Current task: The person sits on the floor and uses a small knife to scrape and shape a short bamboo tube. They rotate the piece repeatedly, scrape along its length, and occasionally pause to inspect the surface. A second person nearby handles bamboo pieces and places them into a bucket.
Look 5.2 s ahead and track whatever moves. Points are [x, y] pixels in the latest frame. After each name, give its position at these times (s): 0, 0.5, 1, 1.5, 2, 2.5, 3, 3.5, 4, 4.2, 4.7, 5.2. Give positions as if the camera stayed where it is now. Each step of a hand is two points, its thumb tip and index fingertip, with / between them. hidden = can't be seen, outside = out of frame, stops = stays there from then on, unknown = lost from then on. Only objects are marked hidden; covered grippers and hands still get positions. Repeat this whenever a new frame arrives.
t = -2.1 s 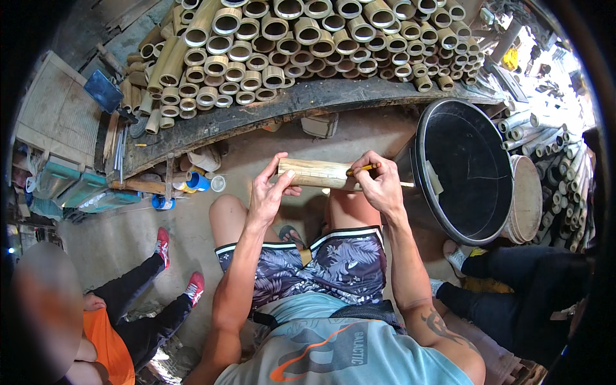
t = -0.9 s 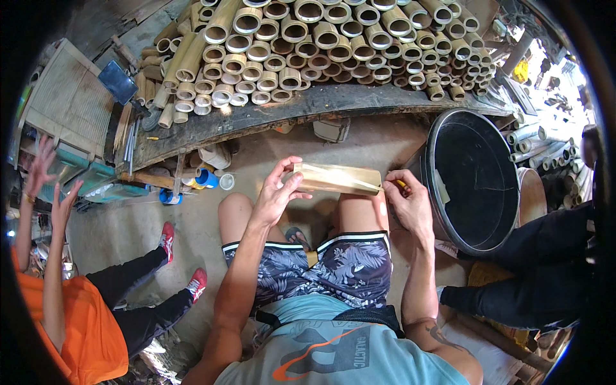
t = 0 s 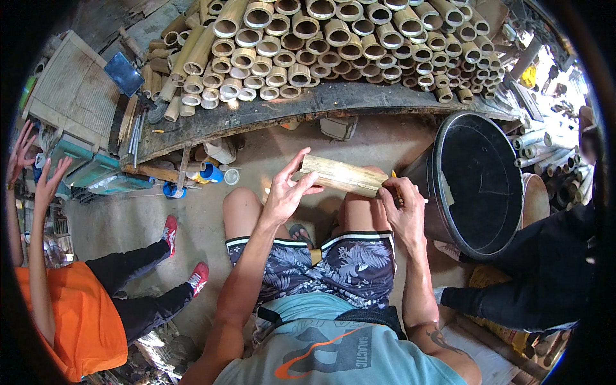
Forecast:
pale bamboo tube: [344, 177] [345, 177] [345, 178] [343, 177] [344, 176] [339, 177] [339, 177] [343, 177] [425, 167] [480, 172] hidden hidden
tan bamboo tube: [232, 15] [232, 15] [232, 15] [232, 15] [232, 15] [232, 15] [232, 15] [232, 15] [232, 15] [232, 15] [233, 13] [198, 49]
short yellow pencil: [397, 187] [398, 186] [406, 175] [352, 174] [352, 176] [375, 177] [373, 178] hidden hidden hidden hidden [489, 180]
thin bamboo measuring strip: [364, 188] [366, 187] [362, 186] [364, 186] [364, 186] [365, 186] [365, 186] [353, 185] [477, 134] [484, 145] [476, 147] [466, 150]
left hand: [314, 175]/[307, 149] [316, 175]/[309, 151] [315, 175]/[309, 151] [315, 174]/[309, 153] [315, 175]/[309, 154] [310, 175]/[307, 155] [311, 173]/[306, 152] [311, 175]/[306, 155] [331, 131]/[318, 97] [227, 28]/[204, 19] [224, 29]/[205, 26] [171, 80]/[154, 69]
right hand: [383, 191]/[387, 186] [386, 192]/[389, 186] [397, 177]/[398, 168] [346, 176]/[346, 170] [347, 179]/[345, 176] [372, 178]/[368, 178] [368, 180]/[366, 180] [386, 195]/[391, 189] [464, 175]/[462, 175] [491, 180]/[490, 182] [453, 201]/[454, 201] [480, 186]/[480, 185]

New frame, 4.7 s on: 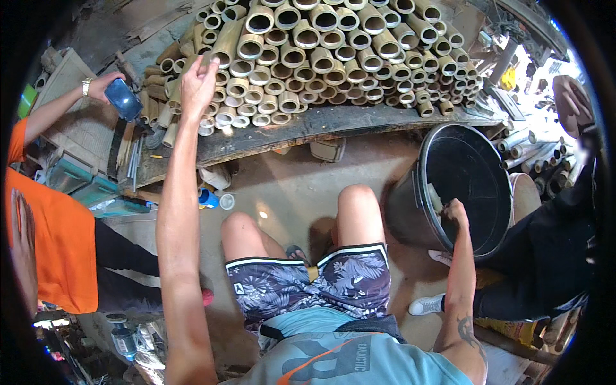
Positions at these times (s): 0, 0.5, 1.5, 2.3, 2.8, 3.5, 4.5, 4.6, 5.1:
tan bamboo tube: [226, 43] [197, 79] [335, 194] stops
short yellow pencil: hidden [475, 185] [381, 187] [383, 186] [393, 176] [400, 168] [334, 188] [334, 189] [350, 178]
thin bamboo measuring strip: [459, 156] [450, 160] [344, 199] [347, 199] [350, 200] [356, 199] stops
left hand: [218, 59]/[200, 55] [173, 109]/[155, 97] [307, 200]/[298, 174] [308, 196]/[302, 176] stops
right hand: [443, 211]/[445, 211] [466, 192]/[466, 191] [378, 200]/[379, 198] [380, 200]/[379, 196] [387, 189]/[389, 171] [395, 169]/[388, 165] [329, 190]/[330, 188] [329, 191]/[330, 189] [347, 179]/[342, 175]

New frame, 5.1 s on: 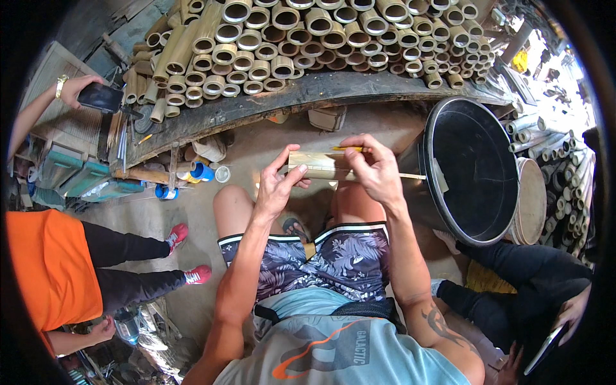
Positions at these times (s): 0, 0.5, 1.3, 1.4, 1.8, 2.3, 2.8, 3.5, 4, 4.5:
short yellow pencil: [350, 149] [342, 160] [349, 158] [349, 159] [358, 158] [359, 159] [365, 159] [371, 159] [384, 164] [396, 168]
thin bamboo measuring strip: [360, 172] [360, 171] [359, 170] [359, 170] [358, 171] [358, 171] [357, 170] [357, 171] [358, 171] [346, 166]
right hand: [346, 150]/[342, 146] [337, 162]/[336, 159] [346, 160]/[344, 158] [345, 162]/[343, 159] [355, 159]/[352, 159] [358, 159]/[355, 160] [362, 158]/[360, 158] [370, 160]/[367, 160] [379, 153]/[376, 144] [382, 172]/[384, 166]

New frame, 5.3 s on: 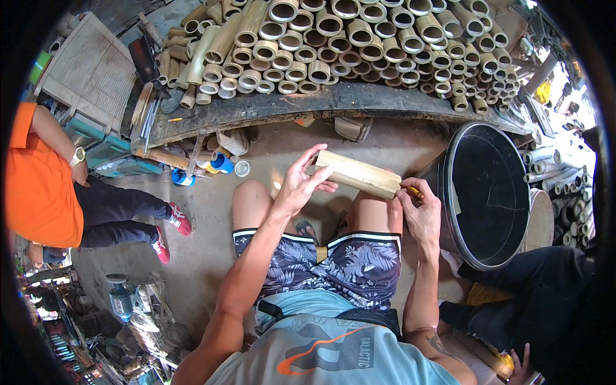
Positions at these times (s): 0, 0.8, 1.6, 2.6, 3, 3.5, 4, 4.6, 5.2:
short yellow pencil: [413, 192] [395, 165] [363, 171] [388, 177] [387, 177] [412, 193] [417, 190] [413, 189] [360, 166]
thin bamboo measuring strip: [368, 184] [377, 186] hidden [379, 186] [380, 187] [371, 183] [370, 179] [371, 181] [382, 183]
right hand: [401, 193]/[404, 185] [391, 167]/[388, 159] [361, 169]/[358, 169] [385, 177]/[382, 175] [383, 179]/[381, 177] [400, 191]/[402, 185] [403, 189]/[405, 186] [404, 189]/[404, 186] [356, 166]/[354, 162]

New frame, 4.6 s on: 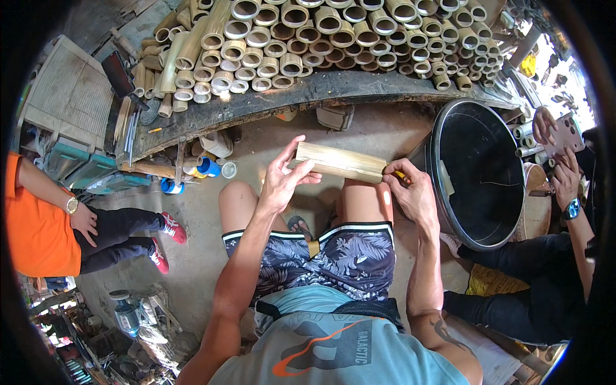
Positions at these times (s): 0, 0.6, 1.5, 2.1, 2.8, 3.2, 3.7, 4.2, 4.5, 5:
tan bamboo tube: [341, 163] [339, 162] [337, 163] [335, 163] [338, 163] [345, 157] [443, 150] [458, 190] hidden hidden
greenish bamboo tube: [173, 63] [173, 63] [173, 63] [173, 63] [173, 63] [173, 63] [173, 63] [177, 56] [175, 59] [241, 124]
short yellow pencil: [399, 174] [341, 156] [376, 159] [380, 161] [395, 158] [403, 157] hidden hidden hidden hidden
thin bamboo measuring strip: [354, 170] [367, 171] [365, 172] [363, 171] [360, 169] [379, 123] [497, 132] [453, 170] [455, 157] [459, 128]
left hand: [309, 162]/[302, 138] [309, 162]/[303, 140] [306, 162]/[302, 140] [305, 162]/[301, 140] [305, 161]/[301, 139] [312, 159]/[304, 135] [407, 171]/[401, 126] [173, 74]/[159, 70] [172, 79]/[161, 76] [203, 150]/[195, 127]
right hand: [390, 175]/[390, 172] [336, 156]/[334, 153] [374, 159]/[369, 156] [377, 159]/[373, 159] [392, 152]/[393, 144] [402, 168]/[397, 167] [487, 162]/[485, 157] [466, 178]/[465, 179] [460, 188]/[457, 190] [469, 167]/[469, 164]

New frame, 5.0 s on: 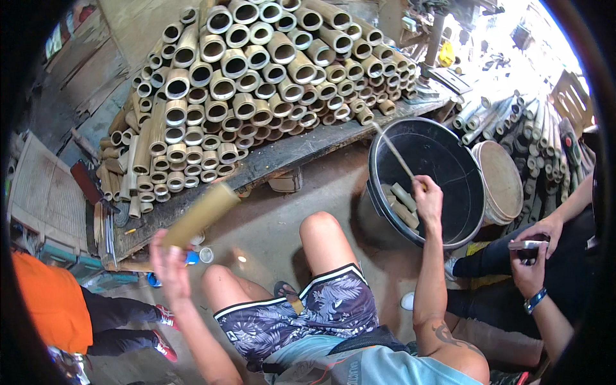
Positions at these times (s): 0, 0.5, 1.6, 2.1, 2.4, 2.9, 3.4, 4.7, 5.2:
greenish bamboo tube: [199, 218] [300, 233] [294, 229] [293, 228] [297, 230] stops
short yellow pencil: hidden [355, 216] hidden hidden hidden [350, 189] [312, 198] [341, 219] [350, 220]
thin bamboo measuring strip: [394, 151] [301, 198] [307, 232] [304, 230] [307, 231] [319, 231] [321, 228] [323, 227] [309, 232]
left hand: [174, 247]/[163, 227] [274, 247]/[264, 224] [264, 236]/[257, 217] [266, 238]/[258, 218] [270, 238]/[262, 220] [269, 238]/[262, 222] [267, 240]/[261, 223] [267, 236]/[258, 219] [272, 237]/[262, 219]
right hand: [415, 182]/[414, 179] [339, 217]/[339, 217] [342, 231]/[341, 226] [340, 226]/[338, 221] [343, 223]/[342, 219] [336, 191]/[339, 177] [302, 203]/[298, 195] [331, 223]/[337, 214] [338, 225]/[340, 215]

